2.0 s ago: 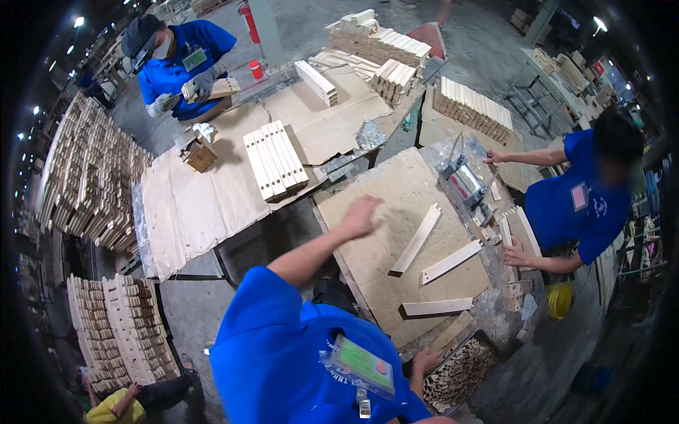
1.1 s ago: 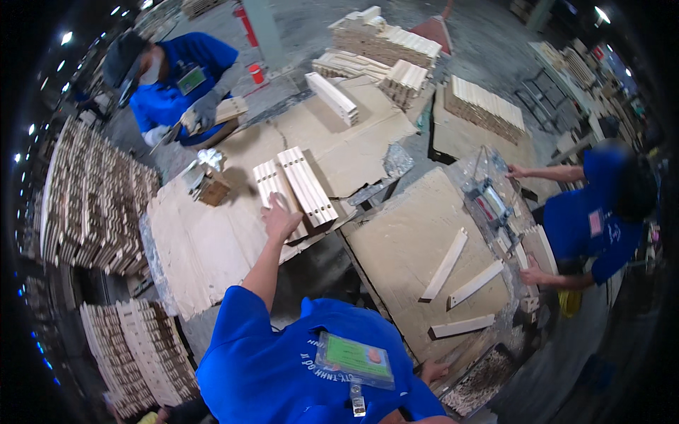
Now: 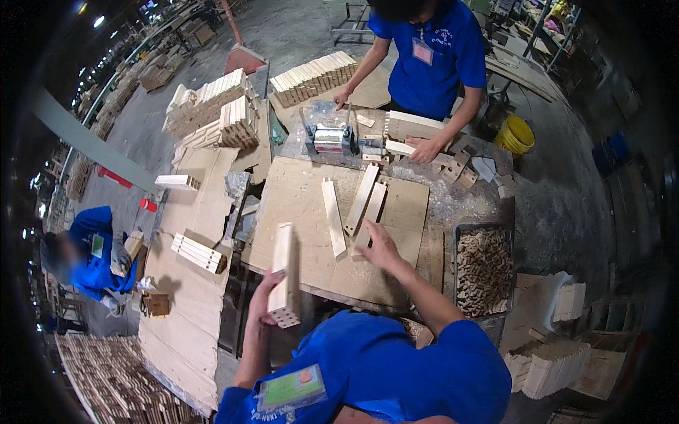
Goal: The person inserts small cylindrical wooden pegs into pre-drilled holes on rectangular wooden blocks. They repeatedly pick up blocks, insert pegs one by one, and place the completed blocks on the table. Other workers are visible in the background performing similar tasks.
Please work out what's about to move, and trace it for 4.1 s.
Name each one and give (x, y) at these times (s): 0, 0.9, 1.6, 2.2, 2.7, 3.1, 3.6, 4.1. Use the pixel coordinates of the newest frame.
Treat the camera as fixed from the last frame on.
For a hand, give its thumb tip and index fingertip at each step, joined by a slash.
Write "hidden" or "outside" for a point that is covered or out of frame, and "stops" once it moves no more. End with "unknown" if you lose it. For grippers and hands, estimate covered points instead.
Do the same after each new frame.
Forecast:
bundle of drilled wooden blocks: (284, 276) (394, 260) (383, 260) (392, 263) (399, 266) (401, 265) (387, 257) (394, 253)
small wooden peg: hidden hidden hidden (446, 253) (408, 251) (409, 248) hidden hidden
left hand: (280, 274)/(284, 263) (404, 279)/(393, 239) (387, 268)/(385, 248) (397, 272)/(397, 246) (404, 277)/(404, 249) (406, 274)/(406, 246) (396, 264)/(391, 240) (395, 265)/(391, 240)
right hand: (357, 248)/(364, 218) (378, 278)/(393, 256) (473, 267)/(478, 262) (450, 255)/(448, 253) (415, 250)/(415, 247) (413, 248)/(415, 246) (467, 274)/(472, 268) (463, 257)/(466, 256)

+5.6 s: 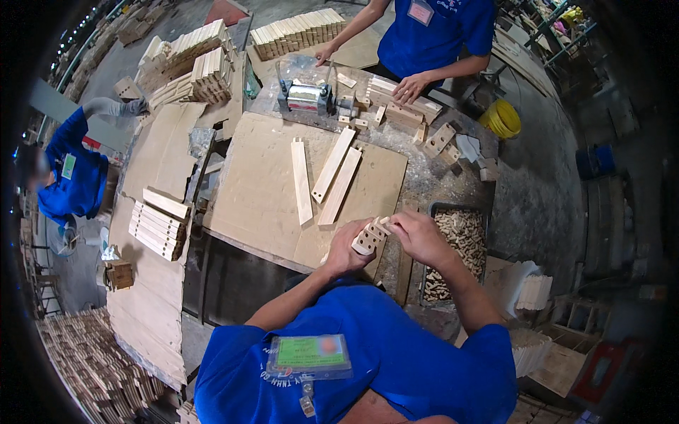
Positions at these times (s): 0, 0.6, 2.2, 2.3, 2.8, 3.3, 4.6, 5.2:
bundle of drilled wooden blocks: (368, 238) (348, 219) (346, 218) (349, 222) (350, 226) (355, 229) (356, 227) (362, 228)
dark wooden striking stick: (406, 260) (409, 238) (414, 249) (415, 247) (412, 261) stops
left hand: (372, 246)/(372, 218) (358, 232)/(348, 203) (357, 225)/(349, 201) (360, 232)/(354, 208) (359, 236)/(356, 210) (364, 239)/(360, 213) (366, 236)/(362, 211) (371, 235)/(367, 211)
right hand: (394, 226)/(395, 217) (399, 265)/(416, 251) (397, 278)/(415, 261) (401, 274)/(417, 258) (439, 255)/(443, 251) (392, 220)/(391, 215) (447, 232)/(448, 229) (445, 230)/(448, 228)

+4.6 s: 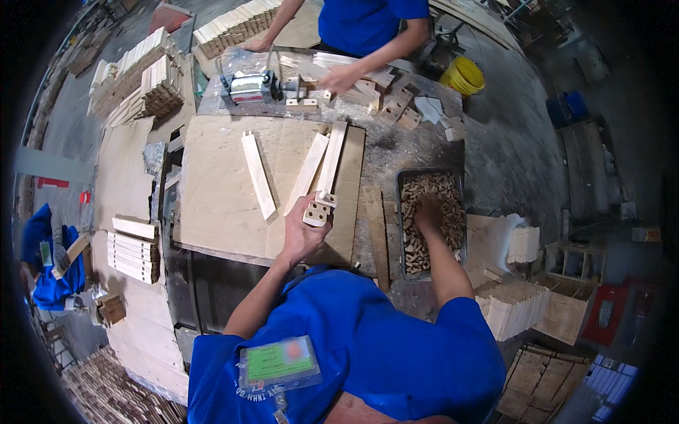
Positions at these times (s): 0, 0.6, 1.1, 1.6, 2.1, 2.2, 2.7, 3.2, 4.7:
dark wooden striking stick: (377, 235) (377, 235) (377, 235) (377, 235) (375, 224) (374, 223) (413, 183) (341, 220) (340, 272)
right hand: (419, 199)/(419, 196) (417, 198)/(420, 196) (350, 201)/(349, 194) (345, 203)/(347, 198) (372, 251)/(391, 231) (371, 252)/(391, 234) (396, 233)/(411, 211) (378, 246)/(387, 211) unknown

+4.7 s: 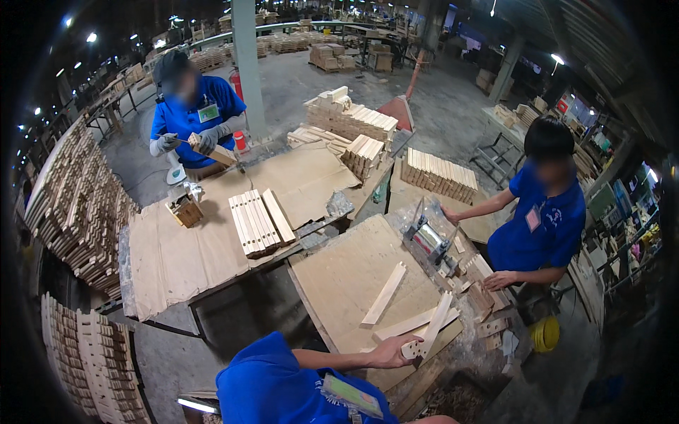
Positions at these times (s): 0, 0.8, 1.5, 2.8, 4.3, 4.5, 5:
left hand: (415, 360)/(424, 340) (417, 360)/(425, 339) (414, 362)/(423, 342) (406, 365)/(416, 351) stops

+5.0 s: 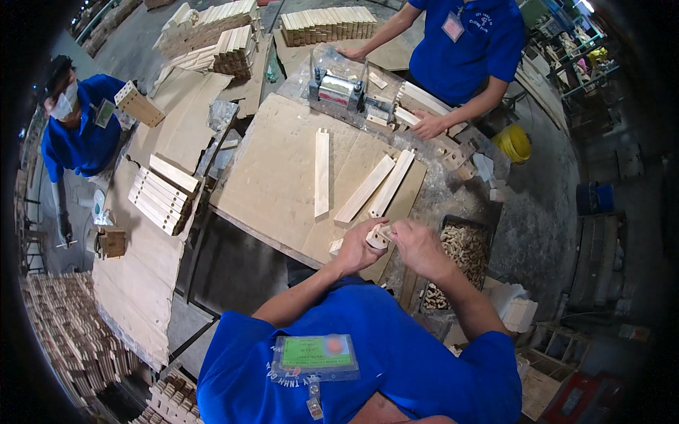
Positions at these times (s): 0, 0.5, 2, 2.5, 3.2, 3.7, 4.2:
bundle of drilled wooden blocks: (377, 238) (368, 227) (365, 234) (372, 236) (365, 227) (366, 227) (361, 223)
dark wooden striking stick: (410, 282) (417, 251) (409, 283) (409, 283) (415, 254) (428, 257) (402, 233)
left hand: (385, 244)/(387, 220) (378, 235)/(376, 211) (376, 242)/(374, 219) (380, 243)/(378, 221) (376, 234)/(372, 213) (376, 232)/(371, 214) (371, 226)/(367, 209)
right hand: (393, 235)/(398, 232) (407, 267)/(424, 253) (385, 234)/(386, 228) (388, 233)/(391, 229) (398, 285)/(417, 276) (427, 287)/(444, 261) (413, 283)/(426, 256)

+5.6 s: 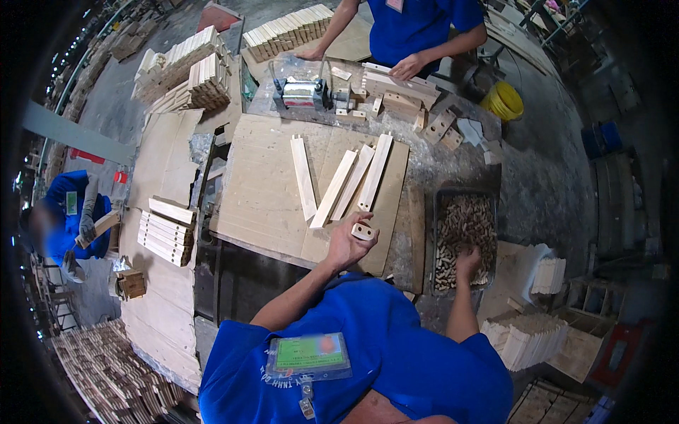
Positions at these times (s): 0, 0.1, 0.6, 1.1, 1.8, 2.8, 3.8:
bundle of drilled wooden blocks: (363, 232) (366, 231) (364, 232) (373, 238) (376, 239) (370, 234) (359, 225)
left hand: (378, 232)/(371, 214) (380, 232)/(372, 215) (379, 231)/(372, 213) (385, 241)/(379, 219) (387, 243)/(384, 222) (382, 236)/(377, 213) (371, 227)/(365, 208)
right hand: (466, 241)/(468, 246) (472, 241)/(474, 247) (468, 231)/(467, 234) (392, 236)/(392, 231) (380, 238)/(382, 234) (384, 235)/(385, 229) (413, 262)/(429, 242)

